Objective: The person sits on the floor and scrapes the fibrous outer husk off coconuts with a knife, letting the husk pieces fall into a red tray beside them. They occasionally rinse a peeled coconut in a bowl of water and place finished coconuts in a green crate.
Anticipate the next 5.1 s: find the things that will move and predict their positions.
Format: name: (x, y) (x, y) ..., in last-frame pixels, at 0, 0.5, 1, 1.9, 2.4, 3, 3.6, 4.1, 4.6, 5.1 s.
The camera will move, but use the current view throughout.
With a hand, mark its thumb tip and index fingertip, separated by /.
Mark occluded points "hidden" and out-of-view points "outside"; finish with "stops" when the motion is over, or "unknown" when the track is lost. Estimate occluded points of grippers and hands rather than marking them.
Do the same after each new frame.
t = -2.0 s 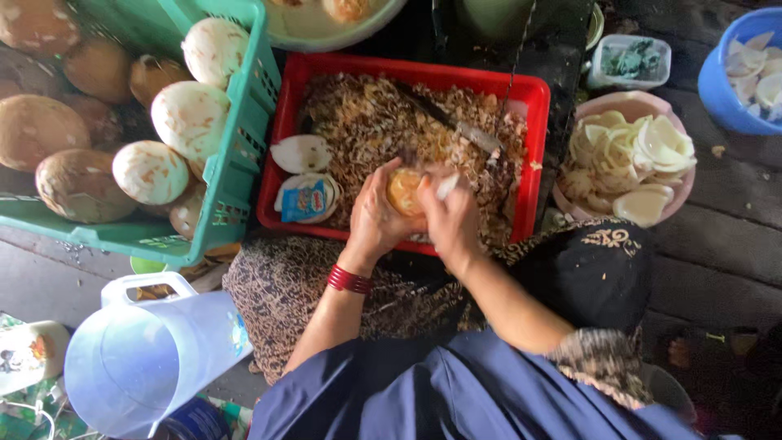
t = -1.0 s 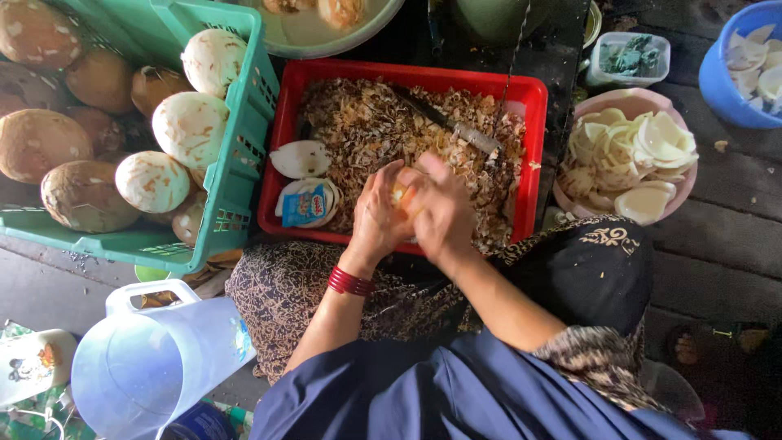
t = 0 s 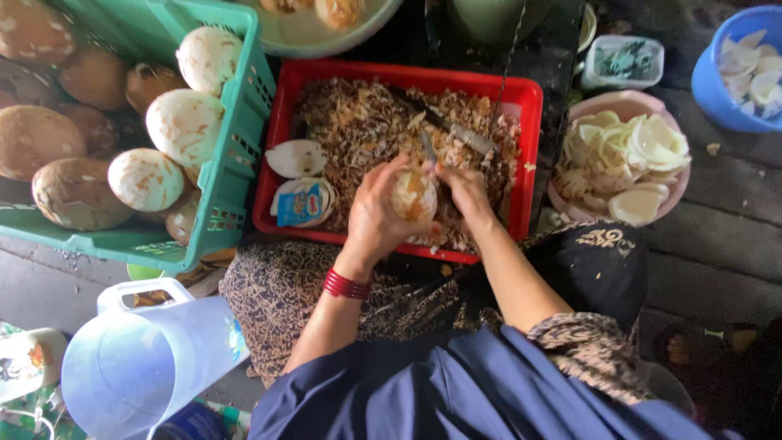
white peeled coconut: (412, 196) (415, 183) (411, 197) (412, 193) (407, 192) (414, 185) (417, 199) (412, 189) (403, 188) (405, 178)
black-handled metal peeler: (430, 154) (385, 184) (436, 146) (394, 170) (436, 142) (379, 193) (421, 156) (426, 152) (436, 146) (374, 182)
left hand: (435, 231)/(403, 161) (434, 205)/(416, 160) (435, 236)/(410, 169) (442, 214)/(392, 163) (424, 218)/(387, 165) (433, 207)/(411, 163) (427, 231)/(412, 169) (438, 216)/(403, 161) (423, 203)/(387, 164) (427, 192)/(406, 154)
right hand: (429, 170)/(428, 180) (412, 178)/(416, 176) (437, 167)/(426, 166) (418, 178)/(418, 163) (433, 160)/(422, 163) (406, 190)/(407, 175) (427, 154)/(420, 171) (421, 164)/(419, 159) (438, 160)/(427, 159) (404, 182)/(407, 176)

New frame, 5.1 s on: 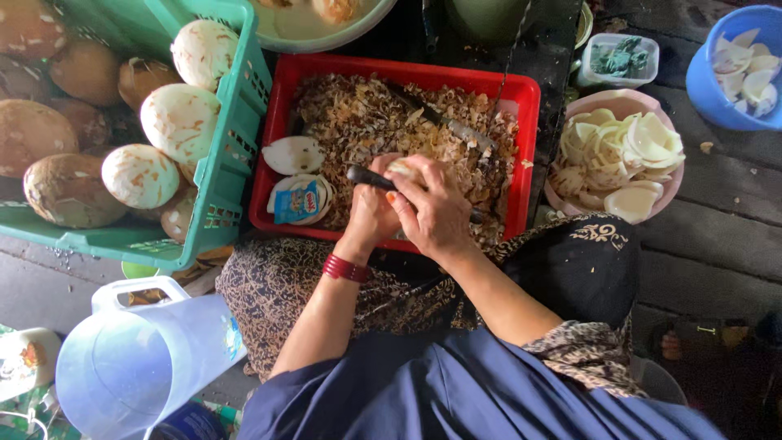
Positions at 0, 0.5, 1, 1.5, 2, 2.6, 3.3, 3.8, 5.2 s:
white peeled coconut: (402, 175) (413, 188) (415, 187) (400, 182) (405, 185) (409, 183) (412, 182) (410, 180) (404, 182)
black-handled metal peeler: (371, 178) (424, 138) (424, 133) (438, 146) (435, 139) (427, 126) (415, 139) (437, 141) (432, 139)
left hand: (424, 188)/(403, 150) (429, 222)/(419, 162) (433, 208)/(407, 155) (416, 202)/(377, 160) (422, 219)/(387, 156) (425, 210)/(406, 155) (432, 210)/(409, 154) (424, 212)/(386, 154) (431, 213)/(381, 154)
right hand: (402, 178)/(405, 172) (424, 155)/(420, 154) (423, 158)/(417, 152) (442, 157)/(432, 158) (441, 155)/(429, 150) (427, 159)/(417, 156) (419, 160)/(417, 159) (436, 149)/(424, 150) (430, 162)/(422, 161)

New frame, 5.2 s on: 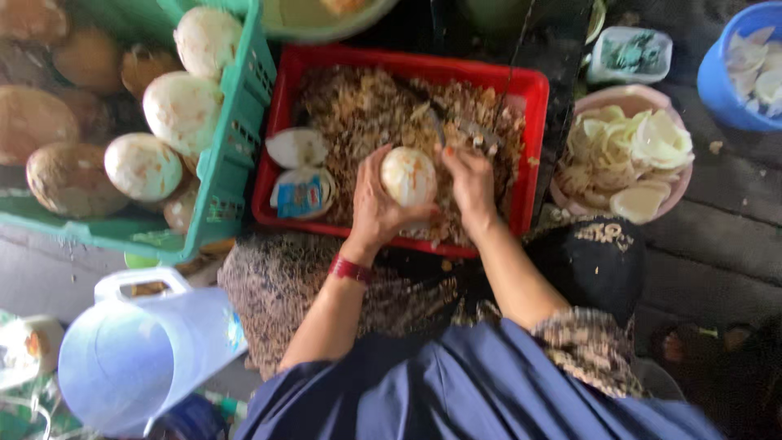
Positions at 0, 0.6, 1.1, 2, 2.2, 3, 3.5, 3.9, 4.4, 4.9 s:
white peeled coconut: (408, 177) (415, 176) (392, 171) (353, 158) (351, 159) (361, 156) (350, 156) (347, 144) outside (326, 20)
black-handled metal peeler: (439, 134) (405, 134) (420, 146) (447, 168) stops
dark-bladed knife: (451, 120) (451, 120) (451, 119) (451, 117) (450, 102) (400, 174) (449, 150) (419, 138) stops
left hand: (435, 209)/(386, 148) (438, 203)/(408, 145) (411, 181)/(370, 134) (309, 153)/(366, 136) (299, 155)/(357, 127) (319, 149)/(359, 130) (304, 154)/(349, 131) (306, 150)/(343, 124) (350, 18)/outside outside/(308, 18)
right hand: (435, 158)/(427, 156) (423, 169)/(428, 161) (451, 151)/(450, 140) (454, 142)/(467, 112) (461, 143)/(468, 121) (410, 198)/(409, 195) (443, 175)/(450, 170) (466, 170)/(469, 151) (356, 19)/(359, 19) (357, 12)/outside

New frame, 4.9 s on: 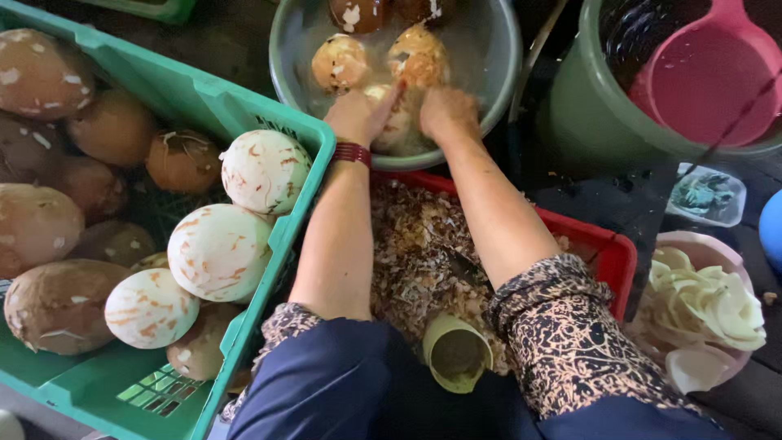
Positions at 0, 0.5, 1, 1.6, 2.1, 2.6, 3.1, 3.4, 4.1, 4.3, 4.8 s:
orange-brown partly peeled coconut: (418, 59) (433, 72) (417, 76) (422, 80) (415, 43) (418, 38) (415, 20) (422, 150) (459, 297) (458, 301) (453, 302)
dark-bladed knife: (468, 269) hidden hidden hidden hidden hidden hidden hidden (479, 250) (512, 279) (500, 272)
left hand: (405, 76)/(365, 101) (372, 114)/(346, 70) (393, 115)/(348, 53) (402, 132)/(361, 86) (420, 204)/(380, 157) (413, 235)/(389, 200) (403, 236)/(383, 204) (423, 265)/(354, 212) (474, 351)/(437, 277) (472, 363)/(433, 276) (469, 362)/(437, 277)
right hand: (421, 104)/(443, 89) (402, 83)/(421, 19) (472, 38)/(394, 40) (466, 38)/(391, 34) (466, 4)/(384, 5) (481, 6)/(394, 6) outside (458, 109)/(396, 123) (512, 299)/(508, 266) (522, 284)/(533, 257) (518, 325)/(521, 286)

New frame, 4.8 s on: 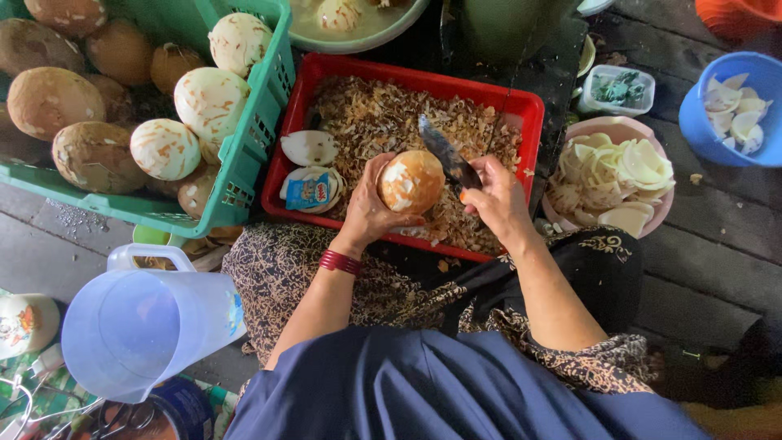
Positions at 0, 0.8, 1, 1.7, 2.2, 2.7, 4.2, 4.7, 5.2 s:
dark-bladed knife: (450, 159) (420, 181) (431, 166) (417, 186) (449, 148) (433, 165) (413, 190) (410, 191) (424, 169)
right hand: (464, 189)/(465, 161) (420, 200)/(446, 152) (434, 183)/(445, 152) (421, 201)/(444, 153) (448, 155)/(453, 164) (432, 187)/(451, 166) (419, 198)/(442, 162) (416, 207)/(434, 159) (422, 189)/(431, 161)

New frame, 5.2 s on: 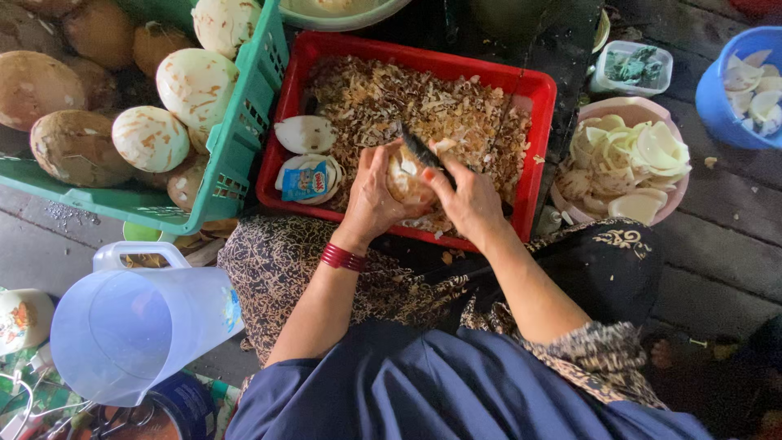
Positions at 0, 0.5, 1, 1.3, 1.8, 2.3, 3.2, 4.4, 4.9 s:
dark-bladed knife: (426, 155) (439, 145) (426, 168) (410, 179) (439, 140) (405, 193) (415, 174) (424, 162) (432, 137)
left hand: (430, 210)/(400, 140) (435, 207)/(372, 157) (438, 211)/(393, 130) (426, 211)/(397, 132) (419, 214)/(390, 129) (429, 210)/(389, 131) (429, 214)/(399, 137) (432, 212)/(402, 136) (430, 211)/(407, 142)
right hand: (425, 177)/(434, 147) (446, 157)/(438, 167) (423, 186)/(444, 126) (414, 195)/(436, 144) (446, 158)/(450, 154) (414, 206)/(441, 144) (419, 188)/(446, 147) (427, 176)/(442, 140) (436, 153)/(446, 148)

